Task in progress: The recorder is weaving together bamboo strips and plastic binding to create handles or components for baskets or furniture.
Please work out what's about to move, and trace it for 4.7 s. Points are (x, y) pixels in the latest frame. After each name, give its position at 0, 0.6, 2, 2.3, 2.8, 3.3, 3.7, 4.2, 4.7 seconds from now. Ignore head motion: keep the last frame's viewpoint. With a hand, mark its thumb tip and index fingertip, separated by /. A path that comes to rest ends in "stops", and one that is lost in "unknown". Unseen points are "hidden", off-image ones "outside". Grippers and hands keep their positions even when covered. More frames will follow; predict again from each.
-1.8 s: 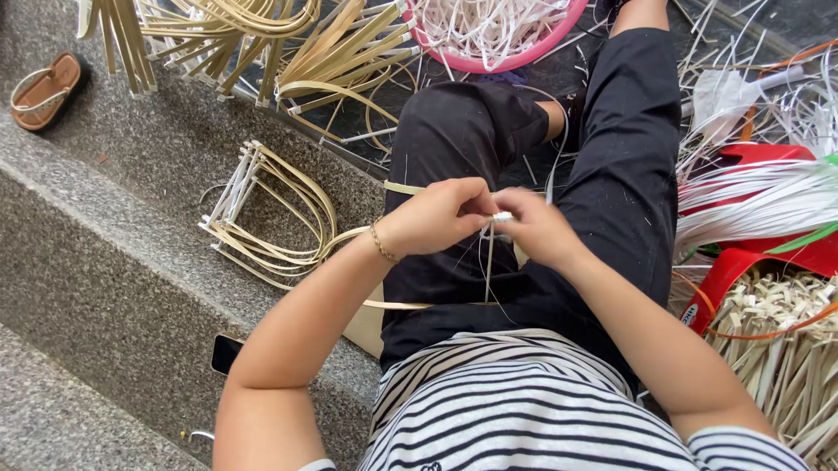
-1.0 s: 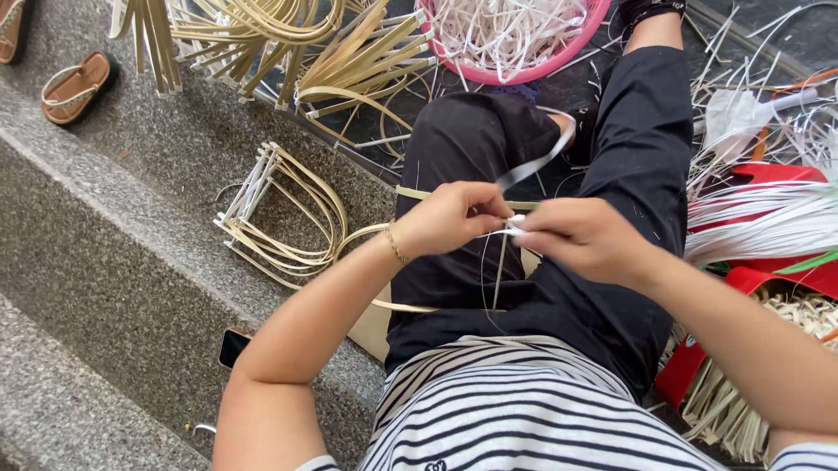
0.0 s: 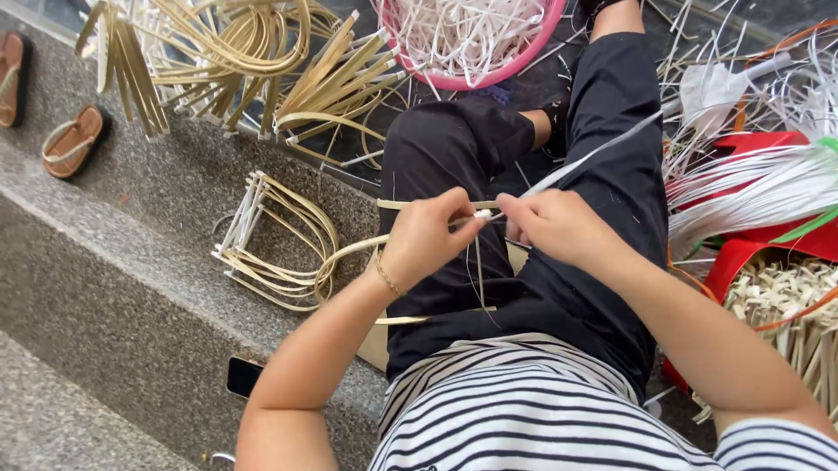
bamboo loop handle with crossbar: (478, 262) (478, 253) (489, 221) (489, 227) (514, 216) (448, 203) (499, 286) (519, 270) (534, 261)
white plastic binding strip: (576, 164) (566, 197) (539, 117) (593, 161) (597, 217) (577, 209) (592, 300) (650, 280) (658, 274)
left hand: (483, 221)/(463, 217) (471, 228)/(477, 219) (455, 196)/(461, 195) (463, 221)/(479, 217) (454, 211)/(446, 197) (396, 182)/(380, 178) (436, 251)/(432, 246) (444, 247)/(433, 239) (462, 249)/(451, 238)
right hand: (503, 203)/(513, 235) (481, 275)/(479, 264) (511, 221)/(494, 191) (497, 242)/(471, 206) (468, 266)/(462, 245) (753, 238)/(733, 222) (454, 229)/(465, 243) (458, 285)/(448, 298) (479, 311)/(460, 323)

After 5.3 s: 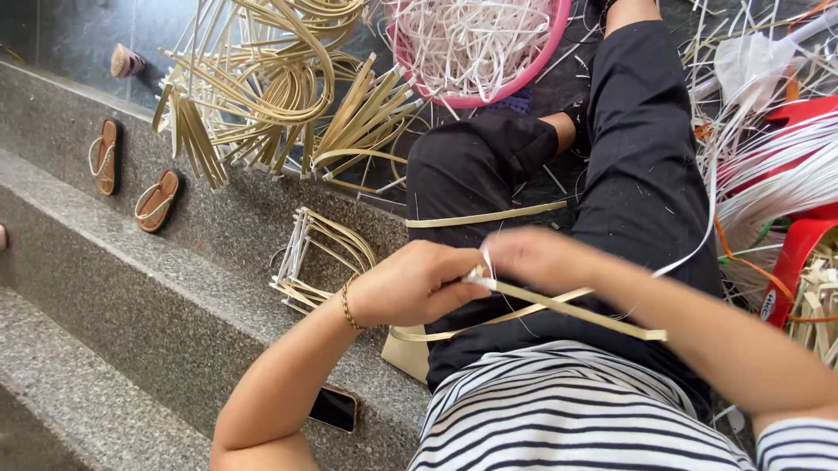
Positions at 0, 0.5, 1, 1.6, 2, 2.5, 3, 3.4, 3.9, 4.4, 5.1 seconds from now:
bamboo loop handle with crossbar: (550, 304) (551, 295) (546, 284) (522, 256) (522, 324) (519, 298) (517, 297) (521, 292) (522, 295) (518, 290) (513, 267)
white plastic binding strip: (687, 256) (703, 264) (711, 261) (673, 283) (673, 241) (674, 248) (687, 244) (667, 270) (500, 244) (502, 237) (641, 250)
left hand: (482, 286)/(477, 277) (479, 272)/(479, 264) (475, 260)/(477, 259) (465, 265)/(455, 256) (472, 301)/(458, 296) (474, 292)/(470, 283) (479, 298)/(468, 285) (480, 282)/(468, 278) (481, 289)/(474, 284) (487, 290)/(468, 284) (477, 261)/(462, 266)
right hand: (494, 261)/(488, 273) (498, 260)/(488, 272) (498, 247)/(498, 265) (500, 306)/(486, 289) (492, 278)/(490, 290) (495, 265)/(492, 276) (507, 244)/(510, 261) (495, 284)/(489, 293) (503, 254)/(506, 270) (509, 241)/(515, 255) (512, 322)/(492, 319)

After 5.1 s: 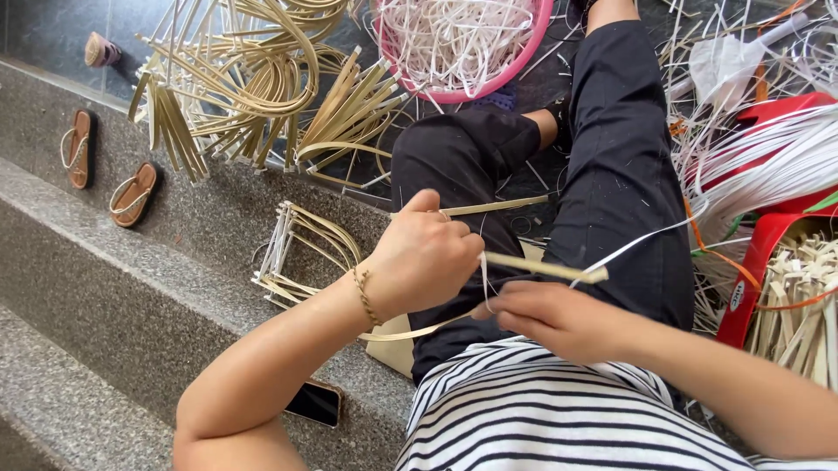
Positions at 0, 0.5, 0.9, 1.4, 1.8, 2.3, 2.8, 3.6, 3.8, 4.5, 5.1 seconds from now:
bamboo loop handle with crossbar: (504, 260) (507, 279) (507, 270) (507, 286) (507, 283) (509, 273) (498, 271) (496, 278) (492, 269) (491, 255) (485, 268)
white plastic binding strip: (628, 245) (644, 270) (647, 264) (663, 272) (660, 289) (505, 244) (505, 239) (503, 245) (497, 293) (516, 258) (498, 287)
left hand: (468, 255)/(453, 259) (480, 273)/(465, 273) (481, 265)/(465, 266) (487, 284)/(468, 279) (488, 277)/(474, 277) (491, 275)/(477, 273) (488, 278)/(474, 272) (489, 281)/(474, 278) (491, 270)/(484, 266) (485, 268)/(470, 267) (490, 272)/(485, 268)
right hand: (502, 316)/(482, 313) (501, 291)/(492, 298) (506, 309)/(490, 314) (509, 272)/(506, 285) (511, 301)/(500, 302) (514, 258)/(508, 261) (523, 241)/(521, 251) (519, 248)/(519, 259) (504, 309)/(492, 322) (529, 266)/(522, 273) (513, 307)/(501, 307)

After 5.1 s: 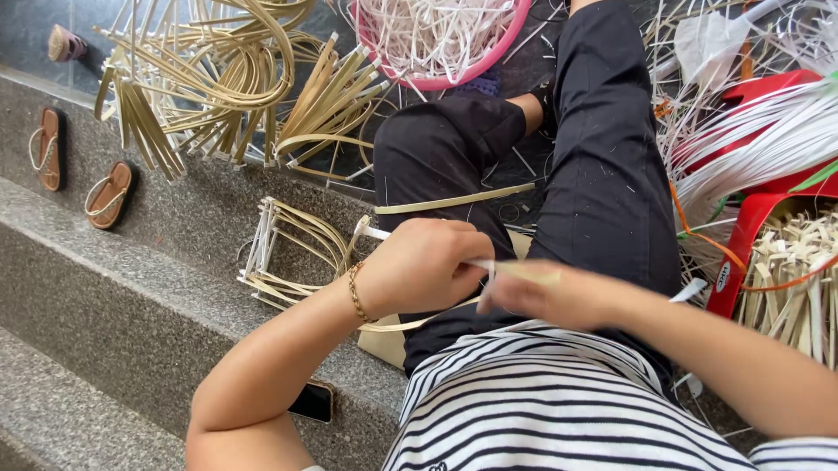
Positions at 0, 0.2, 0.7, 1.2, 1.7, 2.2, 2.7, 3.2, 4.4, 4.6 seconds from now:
bamboo loop handle with crossbar: (477, 263) (482, 259) (497, 274) (500, 273) (389, 255) (388, 236) (391, 235) (394, 235) stops
white plastic binding strip: (491, 281) (506, 243) (516, 246) (624, 323) (629, 284) (516, 245) (501, 270) (508, 286) (513, 288) (517, 235)
left hand: (482, 267)/(477, 263) (480, 271)/(465, 268) (490, 280)/(482, 277) (495, 289)/(490, 271) (493, 303)/(475, 292) (491, 270)/(476, 266) (491, 264)/(479, 261) (498, 270)/(493, 264) (504, 273)/(498, 265) (508, 281)/(491, 272)
right hand: (507, 300)/(494, 300) (518, 252)/(520, 262) (528, 247)/(529, 257) (511, 267)/(508, 272) (511, 261)/(519, 272) (529, 254)/(524, 261) (527, 294)/(511, 295) (516, 301)/(510, 316) (520, 307)/(513, 318) (532, 241)/(532, 247)

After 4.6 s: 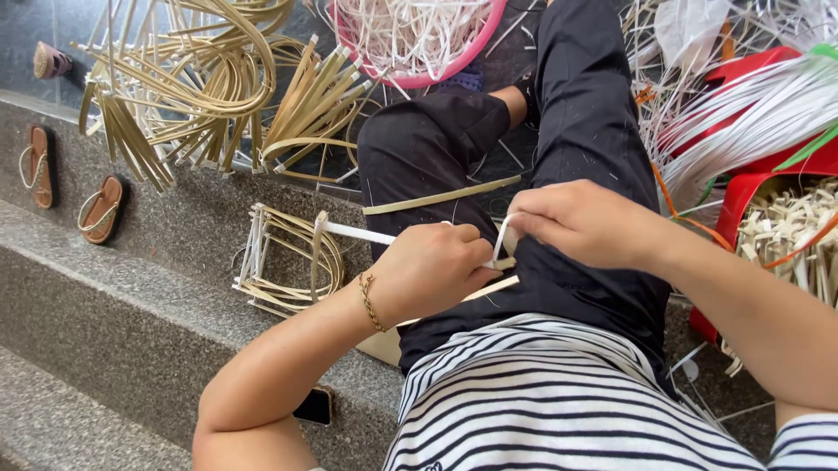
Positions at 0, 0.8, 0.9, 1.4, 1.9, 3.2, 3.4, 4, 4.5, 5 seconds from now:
bamboo loop handle with crossbar: (382, 239) (386, 333) (397, 330) (407, 329) (407, 328) (357, 271) (353, 264) (365, 246) (361, 256) (365, 250)
white plastic binding strip: (501, 233) (399, 135) (433, 138) (463, 173) (467, 191) (467, 187) (461, 256) (482, 231) (492, 253) (512, 272)
left hand: (495, 279)/(477, 271) (423, 188)/(423, 174) (437, 201)/(440, 192) (448, 227)/(456, 211) (452, 230)/(463, 217) (480, 272)/(475, 258) (456, 245)/(455, 235) (477, 255)/(484, 246) (481, 243)/(482, 225) (498, 261)/(485, 249)
right hand: (517, 238)/(518, 244) (494, 287)/(490, 264) (485, 261)/(469, 240) (471, 238)/(456, 228) (468, 239)/(452, 224) (463, 206)/(475, 217) (469, 295)/(458, 281) (493, 221)/(485, 245) (508, 266)/(501, 257) (528, 270)/(502, 259)

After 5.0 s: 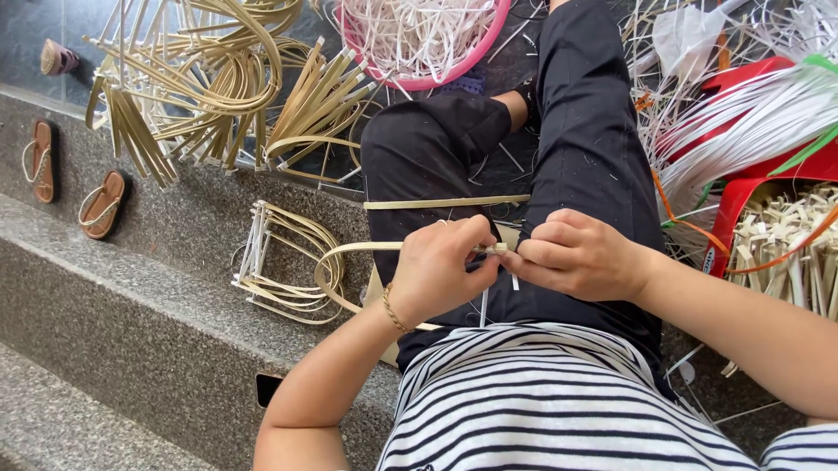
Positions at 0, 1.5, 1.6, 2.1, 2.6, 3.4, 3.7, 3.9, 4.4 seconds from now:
bamboo loop handle with crossbar: (367, 246) (364, 254) (363, 256) (362, 255) (363, 266) (364, 265) (367, 267) (366, 275) (358, 269)
white plastic binding strip: (512, 272) (502, 245) (500, 246) (504, 249) (503, 251) (510, 256) (509, 269) (501, 277) (488, 246)
left hand: (499, 261)/(486, 249) (481, 275)/(477, 271) (478, 276)/(474, 272) (481, 284)/(477, 278) (479, 269)/(489, 256) (508, 271)/(499, 255) (510, 281)/(494, 273) (504, 286)/(489, 277) (473, 254)/(492, 238)
right hand: (528, 270)/(502, 258) (519, 231)/(491, 241) (517, 230)/(494, 243) (517, 238)/(497, 259) (510, 257)/(511, 255) (530, 264)/(516, 243) (527, 276)/(514, 258) (532, 281)/(509, 266) (502, 244)/(490, 232)

